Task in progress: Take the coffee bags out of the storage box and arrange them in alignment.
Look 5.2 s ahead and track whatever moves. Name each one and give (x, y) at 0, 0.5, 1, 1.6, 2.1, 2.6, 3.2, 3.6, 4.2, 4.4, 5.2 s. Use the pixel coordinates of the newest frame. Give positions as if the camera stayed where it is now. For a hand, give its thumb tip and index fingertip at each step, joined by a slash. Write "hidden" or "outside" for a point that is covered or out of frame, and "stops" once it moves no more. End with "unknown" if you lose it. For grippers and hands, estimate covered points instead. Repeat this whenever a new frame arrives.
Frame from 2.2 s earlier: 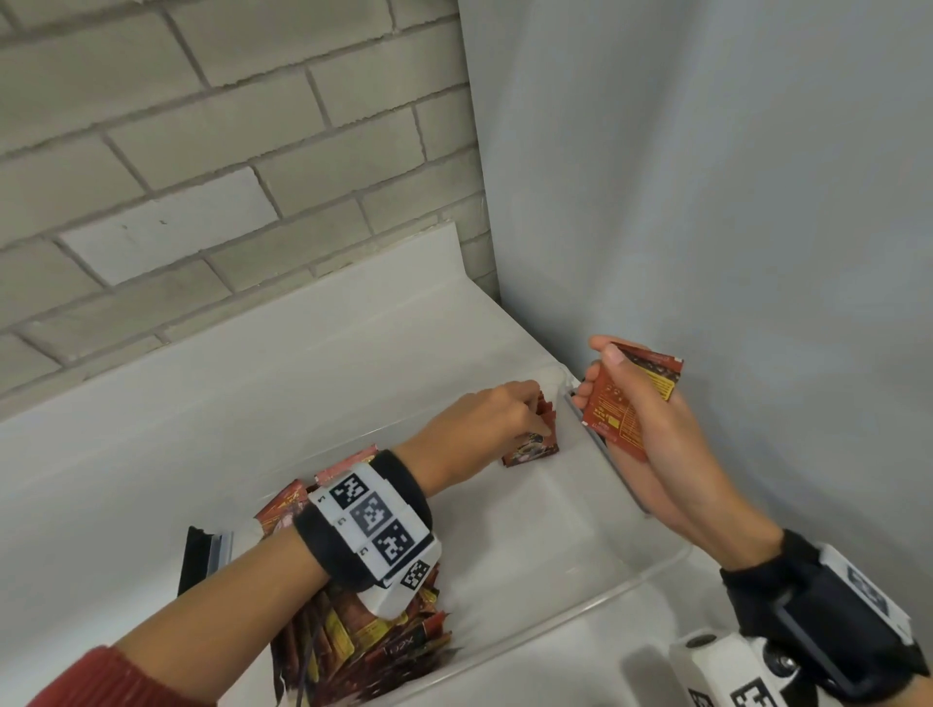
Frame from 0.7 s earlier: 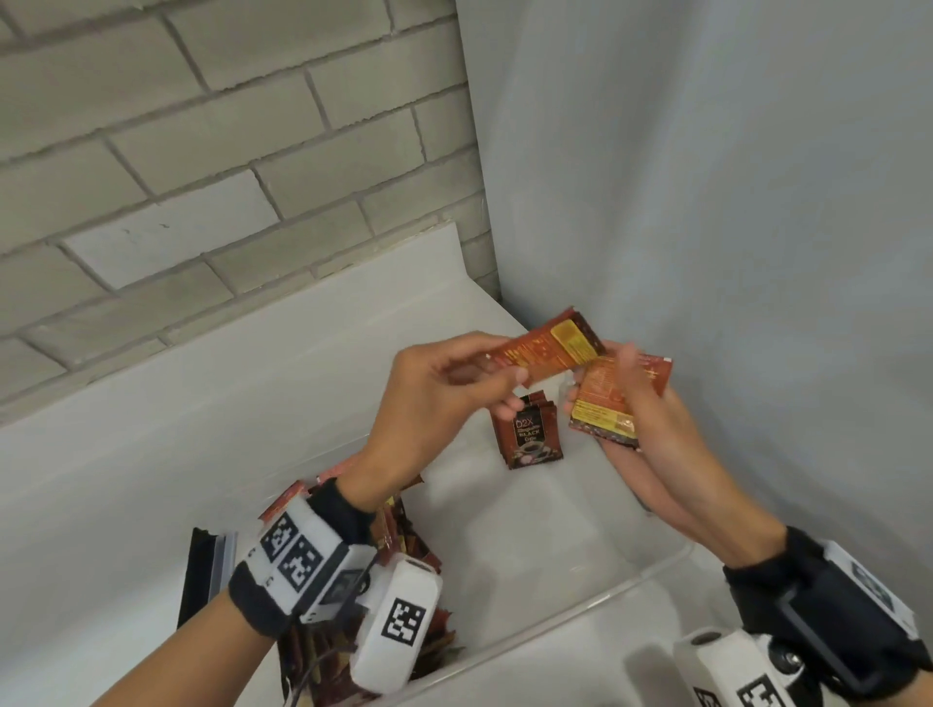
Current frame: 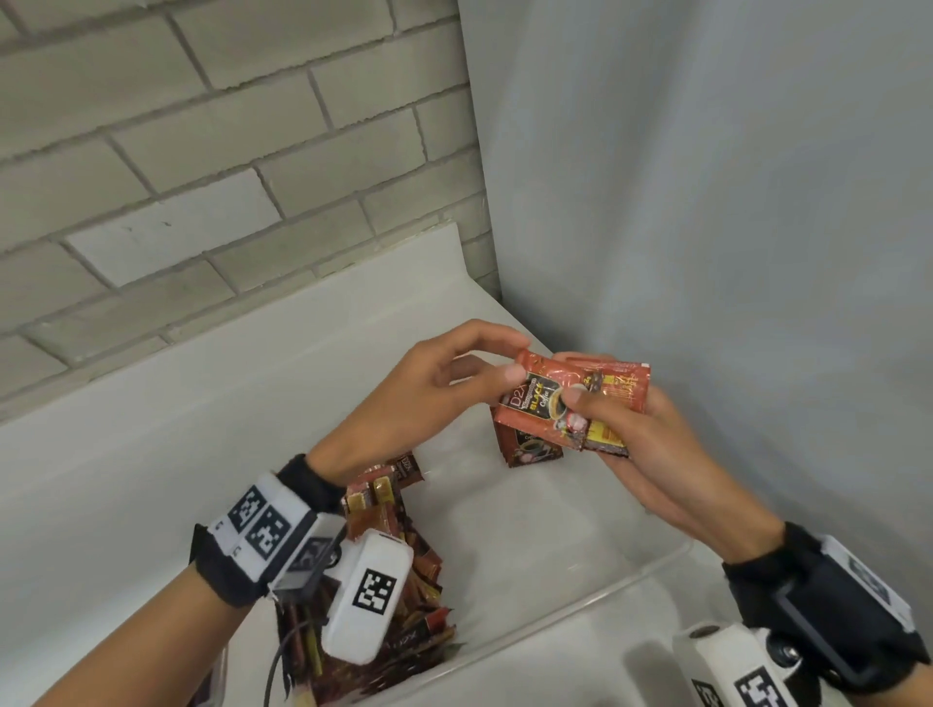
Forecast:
small row of red coffee bags: (528, 448) (528, 448) (528, 448) (528, 448) (528, 448) (528, 448) (528, 448) (500, 465) (530, 433) (530, 435) (517, 426)
red coffee bag: (548, 399) (533, 430) (533, 436) (534, 454) (534, 454) (534, 454) (534, 454) hidden hidden hidden hidden
red coffee bag: (618, 401) (635, 386) (636, 386) (613, 390) (579, 385) (515, 410) (488, 401) hidden hidden hidden hidden
left hand: (516, 367)/(529, 348) (526, 417)/(552, 412) (528, 428)/(554, 436) (543, 422)/(558, 414) (543, 363)/(561, 383) (509, 379)/(537, 367) (486, 377)/(498, 359) (524, 424)/(559, 430) (533, 415)/(549, 405) (533, 415)/(551, 389) (496, 482)/(521, 461)
right hand: (564, 392)/(550, 360) (619, 349)/(591, 332) (616, 349)/(591, 336) (596, 368)/(583, 355) (563, 414)/(548, 378) (561, 392)/(541, 373) (567, 385)/(573, 389) (521, 470)/(506, 470) (524, 476)/(505, 458) (530, 477)/(512, 454) (543, 472)/(526, 445)

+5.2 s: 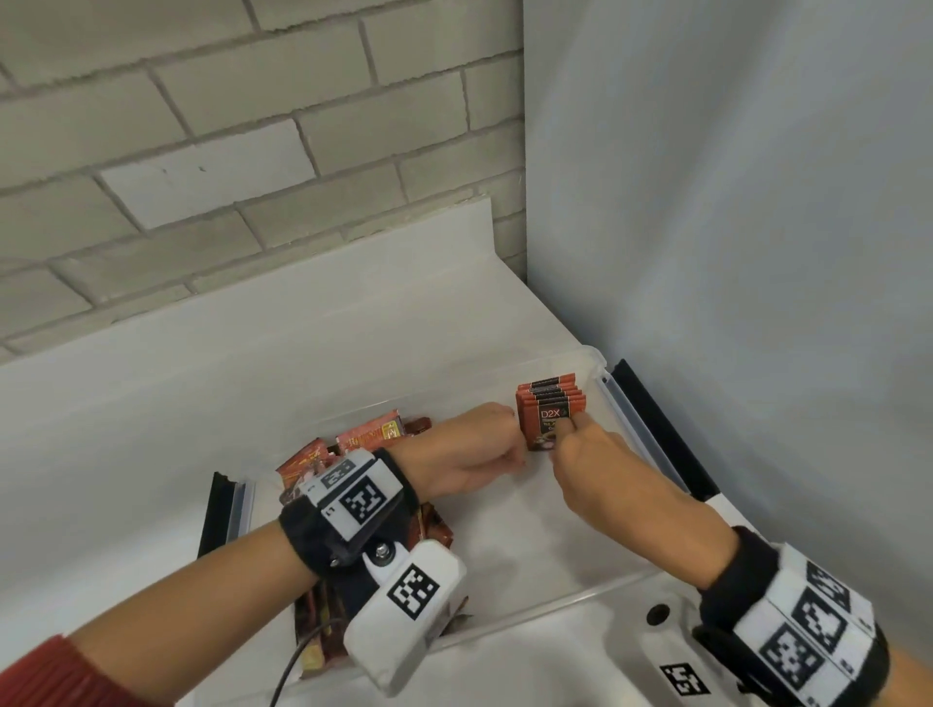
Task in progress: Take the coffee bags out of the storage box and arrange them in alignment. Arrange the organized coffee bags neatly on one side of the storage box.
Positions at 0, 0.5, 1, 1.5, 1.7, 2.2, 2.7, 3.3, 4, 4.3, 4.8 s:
small row of red coffee bags: (550, 407) (550, 411) (542, 402) (537, 404) (536, 411) (540, 415) (536, 440) stops
bunch of red-orange coffee bags: hidden hidden hidden hidden hidden hidden hidden (400, 605) (399, 550) (491, 435) (524, 329)
left hand: (515, 462)/(543, 443) (518, 457)/(541, 433) (521, 459)/(556, 436) (518, 463)/(559, 441) (516, 467)/(544, 446) (513, 469)/(551, 445) (449, 447)/(476, 428) (384, 649)/(389, 594) (408, 503)/(378, 518) (491, 380)/(497, 389) (566, 390)/(579, 353)
right hand: (564, 457)/(547, 428) (567, 457)/(548, 421) (530, 418)/(544, 388) (531, 425)/(541, 389) (548, 443)/(551, 421) (553, 455)/(554, 447) (484, 495)/(478, 470) (417, 634)/(403, 586) (428, 547)/(422, 516) (514, 414)/(493, 393) (561, 335)/(519, 323)

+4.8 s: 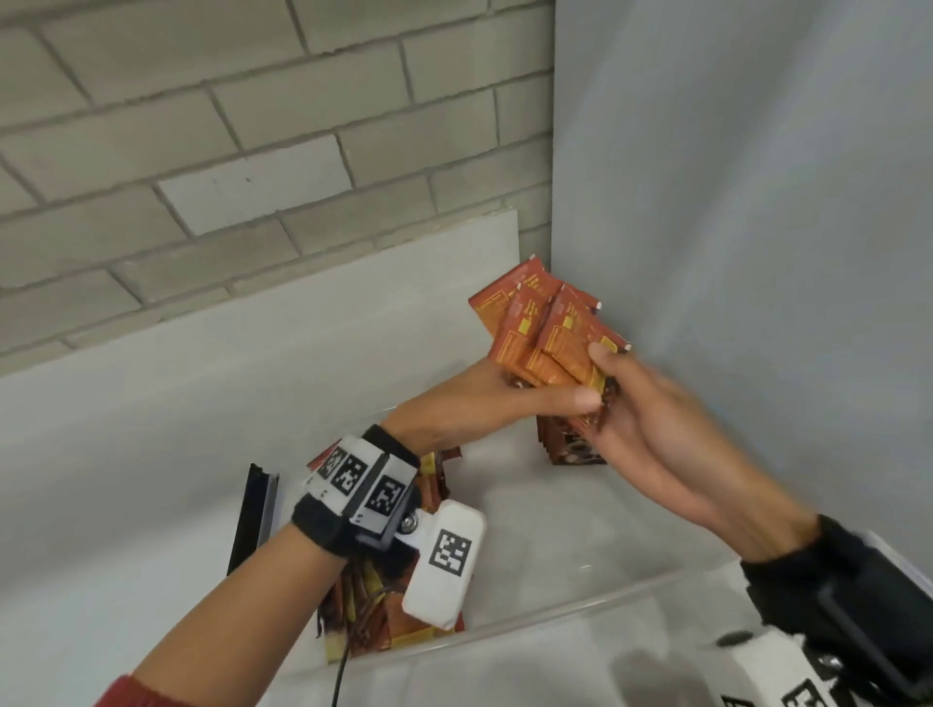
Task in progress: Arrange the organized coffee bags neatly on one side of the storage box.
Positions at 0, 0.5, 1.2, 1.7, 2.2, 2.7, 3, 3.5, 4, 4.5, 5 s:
bunch of red-orange coffee bags: (551, 335) (554, 360) (544, 361) (554, 379) (569, 392) (529, 403) (525, 413) (537, 396) (536, 403) (548, 390) (572, 389)
left hand: (591, 395)/(605, 359) (561, 376)/(587, 347) (523, 336)/(539, 342) (534, 349)/(555, 363) (526, 436)/(546, 397) (511, 392)/(516, 373) (506, 377)/(510, 365) (510, 362)/(520, 367) (501, 401)/(523, 384) (535, 367)/(549, 373) (544, 322)/(557, 350)
right hand: (587, 341)/(546, 329) (563, 386)/(572, 329) (581, 376)/(596, 338) (570, 380)/(578, 346) (595, 371)/(585, 352) (561, 418)/(545, 397) (549, 439)/(538, 396) (567, 419)/(543, 398) (557, 425)/(532, 404) (557, 406)/(532, 379) (556, 412)/(544, 377)

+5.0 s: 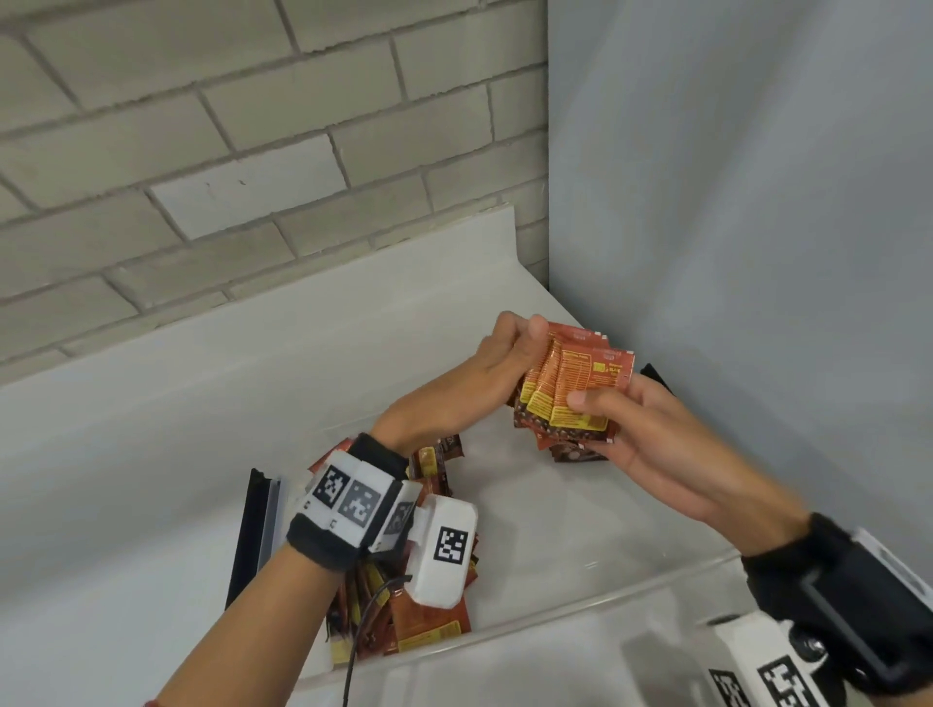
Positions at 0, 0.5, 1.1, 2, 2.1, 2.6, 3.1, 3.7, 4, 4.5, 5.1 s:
bunch of red-orange coffee bags: (573, 386) (583, 390) (600, 390) (579, 396) (579, 392) (578, 396) (602, 411) (624, 406) (615, 405) (630, 415) (699, 359)
red coffee bag: hidden hidden hidden hidden hidden hidden hidden (564, 376) (570, 366) (583, 374) (560, 421)
left hand: (544, 320)/(557, 347) (606, 368)/(604, 342) (592, 456)/(625, 305) (610, 461)/(592, 303) (613, 452)/(600, 301) (613, 440)/(617, 345) (624, 469)/(621, 316) (546, 369)/(558, 322) (542, 370)/(547, 357) (522, 349)/(568, 342) (551, 418)/(577, 417)
right hand: (557, 410)/(545, 374) (576, 418)/(545, 377) (555, 397)/(566, 354) (560, 371)/(574, 317) (570, 371)/(561, 326) (559, 412)/(542, 371) (557, 417)/(551, 390) (578, 368)/(559, 337) (629, 326)/(571, 341) (588, 380)/(566, 355) (670, 314)/(680, 313)

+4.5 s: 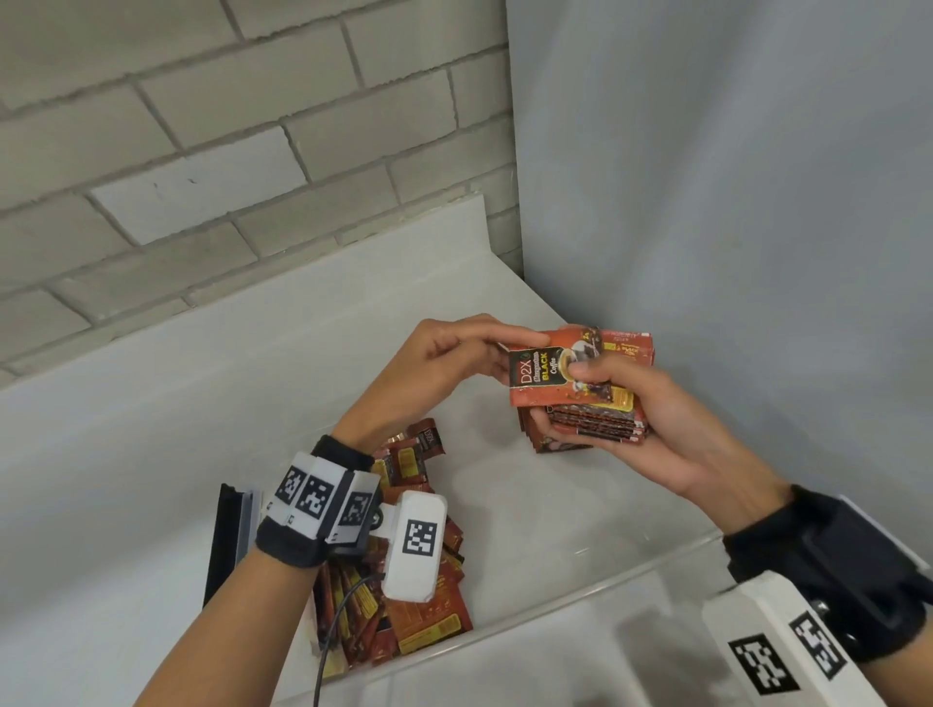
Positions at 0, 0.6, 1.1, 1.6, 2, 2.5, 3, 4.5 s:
bunch of red-orange coffee bags: (606, 404) (671, 344) (665, 347) (656, 349) (638, 352) (621, 377) (604, 398) (662, 351)
red coffee bag: (555, 367) (536, 415) (566, 428) (569, 430) (569, 433) (569, 433) hidden hidden
red coffee bag: hidden hidden hidden hidden hidden (585, 355) (561, 357) (566, 432)
left hand: (495, 343)/(541, 334) (529, 411)/(554, 408) (565, 428)/(593, 428) (565, 436)/(585, 424) (559, 400)/(583, 388) (578, 348)/(581, 312) (541, 354)/(545, 344) (566, 435)/(586, 431)
right hand: (562, 371)/(540, 347) (642, 300)/(651, 298) (642, 302)/(645, 285) (637, 313)/(629, 306) (620, 327)/(610, 284) (607, 314)/(562, 308) (596, 324)/(542, 337) (662, 294)/(657, 291)

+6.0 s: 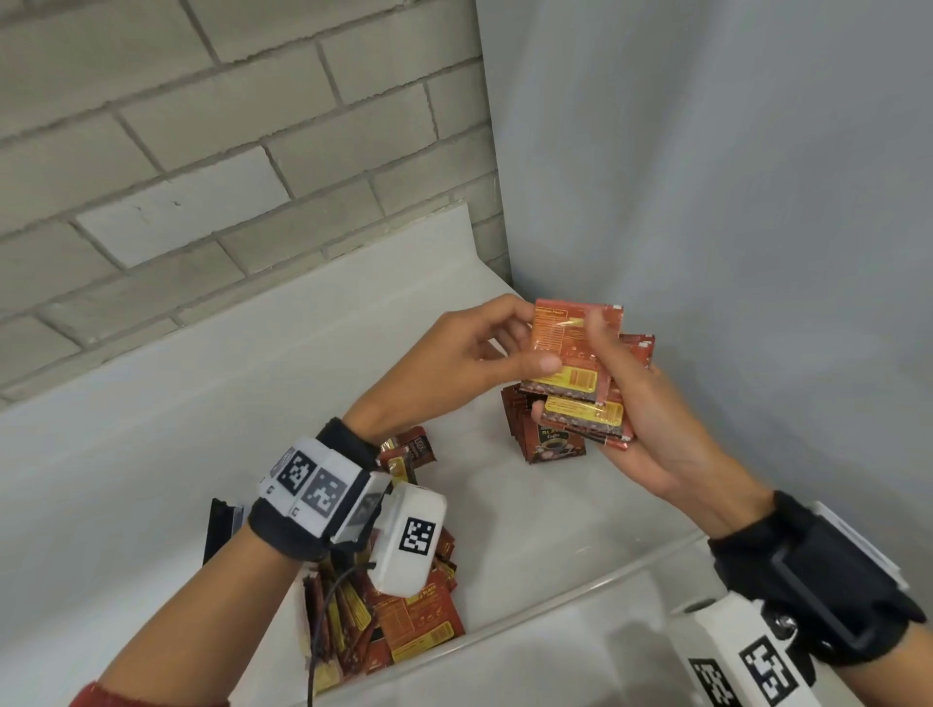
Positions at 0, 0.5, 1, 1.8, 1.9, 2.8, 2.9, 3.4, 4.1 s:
bunch of red-orange coffee bags: (601, 402) (587, 398) (606, 395) (638, 366) (637, 366) (601, 369) (598, 368) (592, 373) (572, 398)
red coffee bag: (571, 350) (530, 375) (544, 373) (547, 441) (553, 440) (560, 452) (560, 452) (558, 447) hidden
red coffee bag: hidden hidden hidden hidden hidden hidden hidden (559, 359) (537, 352)
left hand: (555, 354)/(553, 332) (526, 366)/(529, 355) (502, 316)/(526, 297) (538, 428)/(570, 431) (542, 430)/(576, 429) (565, 441)/(582, 439) (558, 436)/(578, 429) (523, 311)/(538, 330) (510, 358)/(514, 347)
right hand: (595, 311)/(538, 317) (577, 330)/(529, 340) (559, 362)/(554, 319) (628, 302)/(626, 302) (626, 303)/(624, 304) (582, 352)/(575, 302) (575, 345)/(568, 297) (588, 322)/(543, 317) (590, 320)/(524, 345)

